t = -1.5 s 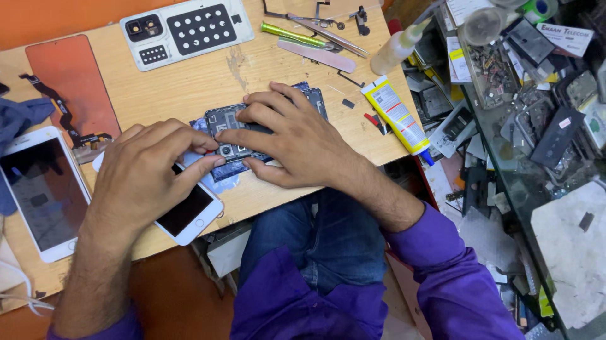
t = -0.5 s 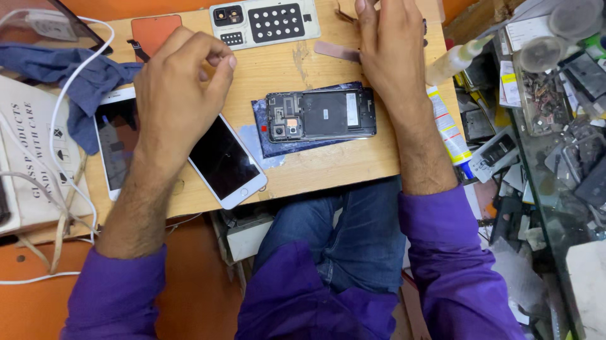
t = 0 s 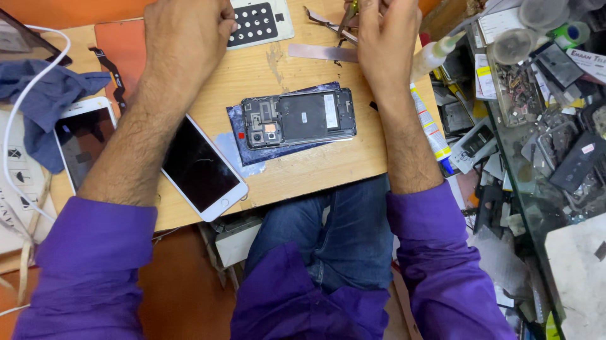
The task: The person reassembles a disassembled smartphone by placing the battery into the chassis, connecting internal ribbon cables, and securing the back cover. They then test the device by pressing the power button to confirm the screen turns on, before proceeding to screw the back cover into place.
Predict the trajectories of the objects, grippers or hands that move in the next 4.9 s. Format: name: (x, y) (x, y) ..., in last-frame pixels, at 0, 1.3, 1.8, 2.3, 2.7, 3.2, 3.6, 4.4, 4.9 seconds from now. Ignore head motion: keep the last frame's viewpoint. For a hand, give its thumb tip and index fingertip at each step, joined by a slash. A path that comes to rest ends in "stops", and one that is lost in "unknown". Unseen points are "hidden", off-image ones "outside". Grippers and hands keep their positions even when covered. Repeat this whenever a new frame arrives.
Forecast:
yellow-green precision screwdriver: (349, 13) hidden (303, 12) (328, 13) (316, 37) (301, 51) (287, 61) (292, 57) (294, 58)
opened black smartphone chassis: (299, 118) (299, 118) (299, 118) (299, 118) (302, 106) (300, 106) (299, 112) stops
left hand: (230, 28)/(223, 23) (270, 31)/(267, 21) (285, 30)/(273, 20) (291, 65)/(279, 48) (266, 102)/(271, 86) (267, 104)/(269, 86) (223, 19)/(214, 13) (239, 9)/(228, 9) (266, 24)/(268, 16)
right hand: outside outside (322, 9)/outside (312, 29)/outside (302, 65)/(336, 1) (287, 74)/(301, 17) (286, 71)/(280, 26) (276, 74)/(272, 21) (282, 81)/(278, 24)

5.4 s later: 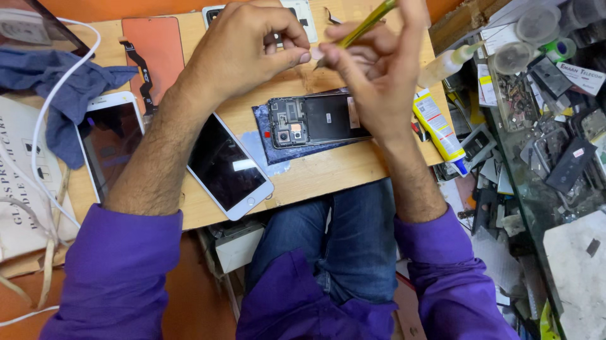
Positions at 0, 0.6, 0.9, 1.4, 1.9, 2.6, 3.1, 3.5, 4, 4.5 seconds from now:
yellow-green precision screwdriver: (362, 29) (348, 16) (321, 38) (298, 65) (302, 62) (296, 65) (298, 67) (359, 80) (359, 55) (358, 31)
opened black smartphone chassis: (321, 119) (321, 119) (321, 119) (317, 120) (319, 120) (318, 120) (319, 120) (321, 125) (322, 115) (330, 106)
dark blue phone back panel: (311, 127) (311, 127) (311, 127) (311, 127) (311, 127) (311, 127) (311, 127) (311, 127) (313, 121) (322, 111)
left hand: (309, 55)/(301, 47) (309, 53)/(300, 42) (278, 99)/(285, 76) (274, 104)/(276, 90) (275, 102)/(271, 92) (276, 102)/(266, 89) (279, 102)/(264, 93) (276, 66)/(263, 62) unknown
right hand: (327, 53)/outside (330, 26)/outside (301, 62)/(336, 11) (290, 88)/(294, 39) (284, 85)/(287, 38) (285, 76)/(284, 39) (285, 72)/(280, 43) (343, 93)/(343, 50) (314, 152)/(308, 91) (374, 13)/(369, 5)

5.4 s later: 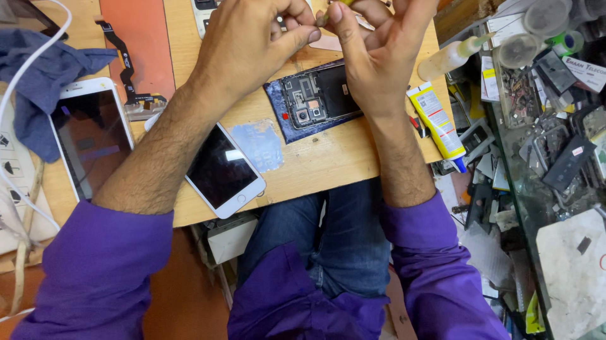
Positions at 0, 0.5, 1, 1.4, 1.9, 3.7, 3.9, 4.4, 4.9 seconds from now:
yellow-green precision screwdriver: (347, 3) (331, 15) (339, 10) (380, 83) (363, 85) (346, 91) (364, 81) (403, 36) (402, 40)
left hand: (313, 35)/(302, 26) (312, 36)/(304, 25) (315, 43)/(300, 30) (316, 95)/(304, 77) (320, 99)/(305, 82) (283, 13)/(268, 19) (314, 49)/(299, 38) (339, 75)/(319, 61) (338, 75)/(324, 62)
right hand: (340, 10)/outside (341, 9)/outside (336, 13)/outside (353, 95)/(409, 52) (343, 100)/(381, 61) (337, 97)/(346, 62) (345, 93)/(390, 31) (378, 44)/(468, 11) (372, 52)/(455, 19)

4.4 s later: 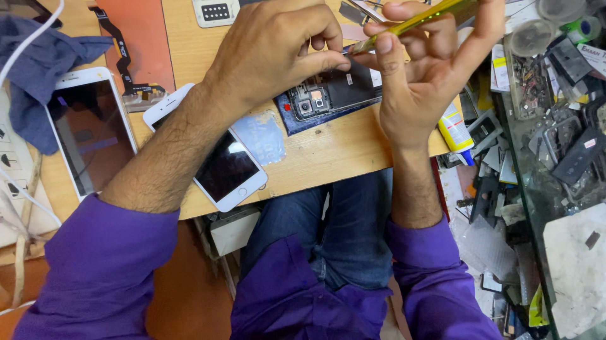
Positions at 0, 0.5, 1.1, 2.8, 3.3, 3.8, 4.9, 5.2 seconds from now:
yellow-green precision screwdriver: (412, 23) (411, 28) (362, 44) (333, 54) (329, 51) (366, 25) (367, 23) (334, 45)
left hand: (342, 65)/(321, 50) (342, 65)/(327, 50) (315, 97)/(305, 74) unknown
right hand: (385, 31)/outside (377, 41)/(468, 5) (340, 64)/(396, 14) (312, 69)/(319, 20) (312, 73)/(314, 29) (340, 45)/outside (342, 35)/outside (317, 65)/(344, 12)

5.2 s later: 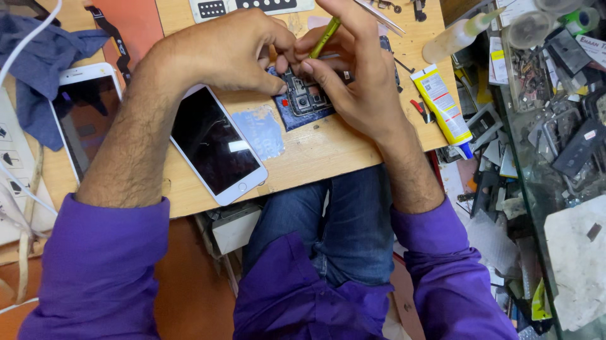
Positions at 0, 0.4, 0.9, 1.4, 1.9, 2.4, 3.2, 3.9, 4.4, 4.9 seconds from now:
yellow-green precision screwdriver: (324, 39) (317, 44) (313, 41) (312, 40) (306, 40) (331, 28) (385, 14) (388, 14) (381, 19) (367, 66)
white phone cover with black dotted pads: (252, 3) (252, 3) (252, 3) (256, 21) (260, 21) (258, 21) stops
right hand: (309, 60)/(331, 4) (305, 68)/(321, 11) (301, 61)/(307, 13) (294, 57)/(300, 13) (301, 54)/(301, 11) (319, 45)/outside (381, 19)/outside (359, 27)/outside (354, 34)/outside (343, 77)/(414, 17)

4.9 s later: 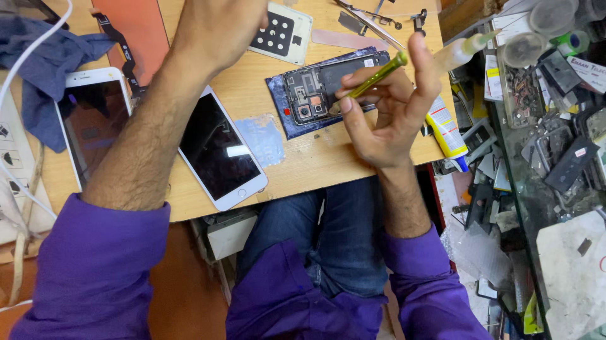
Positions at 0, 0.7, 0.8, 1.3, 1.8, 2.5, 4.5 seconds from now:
yellow-green precision screwdriver: (373, 80) (340, 97) (338, 89) (335, 85) (334, 89) (394, 19) (325, 33)
right hand: (348, 90)/(420, 37) (320, 108)/(349, 68) (324, 104)/(350, 62) (328, 95)/(338, 50) (329, 90)/(333, 57) (379, 26)/outside (312, 56)/outside

